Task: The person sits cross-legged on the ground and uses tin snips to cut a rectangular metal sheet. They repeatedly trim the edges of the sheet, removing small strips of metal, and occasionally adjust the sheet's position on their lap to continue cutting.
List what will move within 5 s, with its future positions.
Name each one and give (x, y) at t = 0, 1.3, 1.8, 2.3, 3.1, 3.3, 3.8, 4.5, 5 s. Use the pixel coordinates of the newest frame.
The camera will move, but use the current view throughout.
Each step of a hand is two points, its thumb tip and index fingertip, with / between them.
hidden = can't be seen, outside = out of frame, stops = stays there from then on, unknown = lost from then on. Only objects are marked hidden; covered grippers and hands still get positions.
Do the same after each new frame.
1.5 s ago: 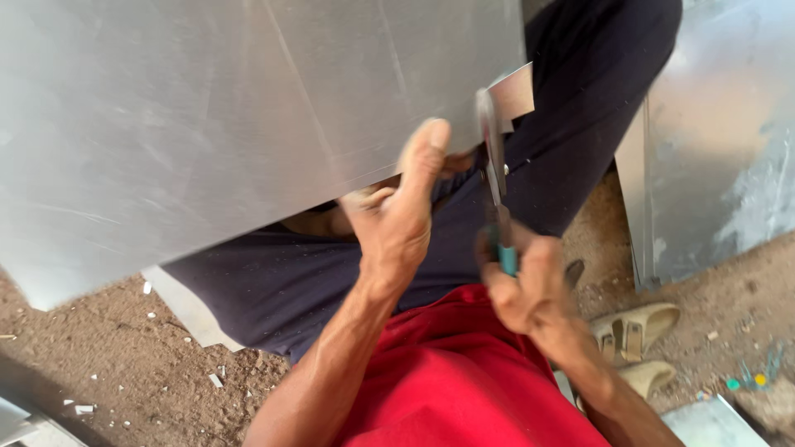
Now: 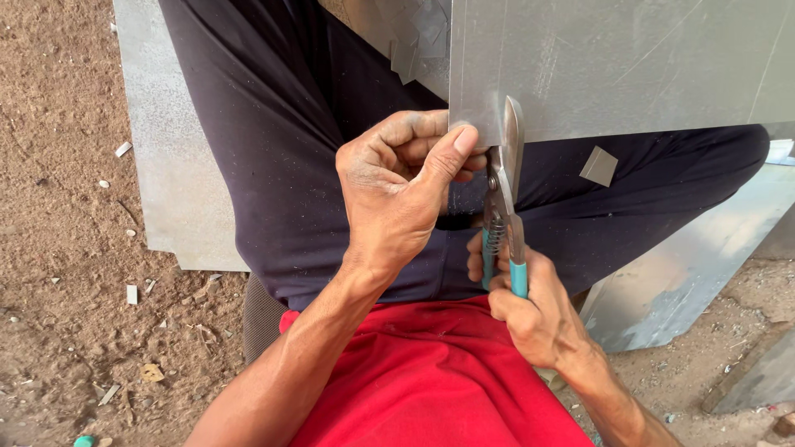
tin snips with teal handles: (506, 199) (574, 192) (593, 228) (541, 219) (461, 183) (464, 182) (500, 220) (576, 212) (582, 216)
rectangular metal sheet: (621, 62) (444, 27) (437, 5) outside (573, 36) (573, 37) (510, 24) (461, 43) (507, 32)
left hand: (459, 135)/(458, 124) (604, 126)/(596, 115) (642, 135)/(621, 131) outside (404, 114)/(409, 102) (403, 125)/(408, 113) (425, 40)/(421, 117) (598, 153)/(587, 139) (681, 126)/(643, 112)
right hand: (498, 295)/(475, 253) (541, 271)/(525, 246) (573, 274)/(564, 265) (521, 285)/(505, 280) (469, 286)/(434, 230) (469, 272)/(456, 260) (525, 293)/(489, 268) (553, 292)/(531, 249) (584, 277)/(576, 272)

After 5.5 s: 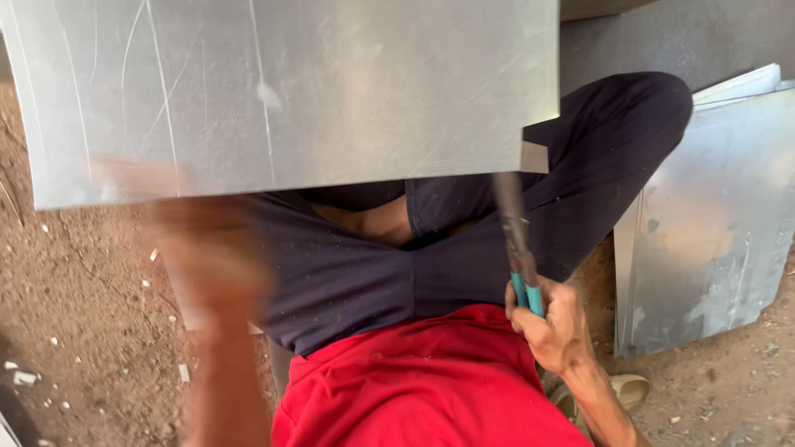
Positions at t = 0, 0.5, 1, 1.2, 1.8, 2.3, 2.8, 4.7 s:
tin snips with teal handles: (517, 242) (448, 229) (447, 212) (450, 208) (529, 218) (526, 192) (531, 206) (531, 223)
rectangular metal sheet: (286, 87) (523, 44) (524, 59) (516, 61) (293, 86) (308, 101) (311, 78) (712, 211)
left hand: (221, 123)/(209, 96) (354, 173)/(364, 169) (361, 173)/(372, 168) (352, 145)/(354, 160) (484, 121)/(484, 113) (517, 131)/(510, 117) (514, 104)/(508, 108) outside
right hand: (516, 301)/(508, 299) (457, 316)/(430, 274) (463, 293)/(447, 270) (462, 284)/(460, 285) (502, 293)/(482, 247) (503, 277)/(486, 232) (537, 254)/(544, 247) (506, 280)/(489, 267)

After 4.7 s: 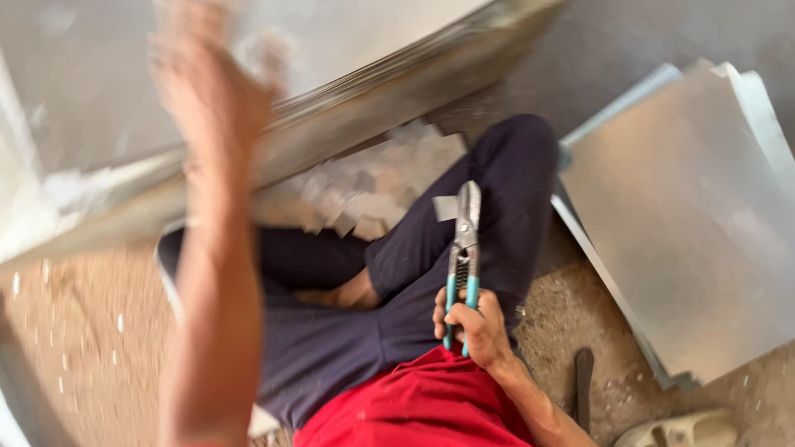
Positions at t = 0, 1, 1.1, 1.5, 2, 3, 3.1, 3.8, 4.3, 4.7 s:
tin snips with teal handles: (465, 258) (344, 264) (338, 254) (339, 246) (372, 252) (457, 226) (454, 232) (486, 226) (450, 252) (367, 252)
rectangular metal sheet: (211, 50) (262, 142) (258, 145) (261, 148) (254, 165) (290, 166) (278, 166) (271, 183) (320, 140) (317, 149)
left hand: (274, 29)/(250, 1) (245, 245)/(252, 236) (243, 244)/(251, 236) (242, 241)/(250, 234) (222, 203)/(260, 228) (393, 169)/(399, 168) (380, 157)/(384, 159) (152, 252)/(164, 266) (261, 230)/(269, 220) (288, 230)/(295, 224)
right hand: (455, 312)/(441, 305) (367, 322)/(347, 297) (360, 315)/(343, 289) (358, 298)/(359, 294) (404, 292)/(388, 290) (456, 274)/(455, 274) (464, 273)/(464, 271) (473, 290)/(469, 289) (464, 309)/(458, 307) (383, 320)/(370, 294)

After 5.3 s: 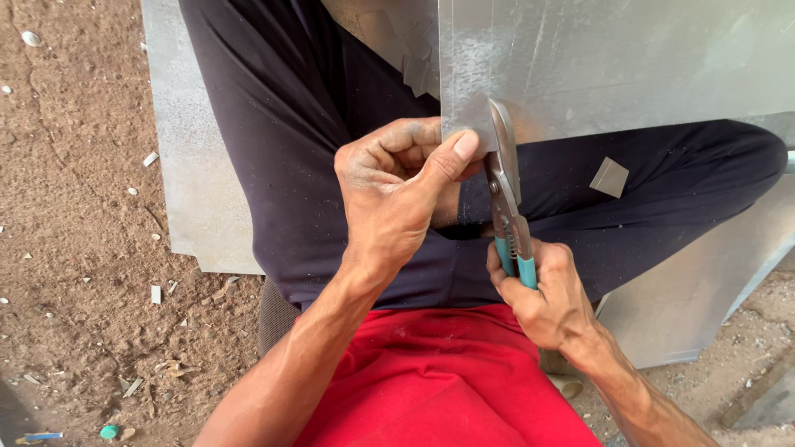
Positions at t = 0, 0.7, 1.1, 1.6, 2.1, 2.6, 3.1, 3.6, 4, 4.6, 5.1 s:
tin snips with teal handles: (507, 199) (572, 222) (589, 195) (594, 201) (559, 218) (469, 204) (431, 172) (434, 170) (557, 227) (569, 198) (564, 188)
rectangular metal sheet: (615, 65) (401, 25) (438, 39) (468, 27) (369, 18) (558, 9) (514, 19) (537, 21) (411, 6) (443, 40) (465, 13)
left hand: (466, 135)/(464, 133) (590, 121)/(576, 109) (608, 132)/(598, 112) (644, 105)/(614, 108) (287, 99)/(272, 75) (366, 116)/(376, 100) (361, 115)/(363, 98) (360, 47)/(355, 68) (499, 102)/(488, 145) (579, 137)/(575, 128) (660, 111)/(622, 106)
right hand: (508, 280)/(497, 271) (541, 292)/(521, 245) (557, 277)/(539, 231) (585, 251)/(579, 243) (547, 272)/(540, 269) (480, 299)/(453, 264) (441, 278)/(405, 219) (449, 259)/(440, 255) (540, 298)/(514, 262) (549, 277)/(530, 238) (570, 254)/(566, 244)

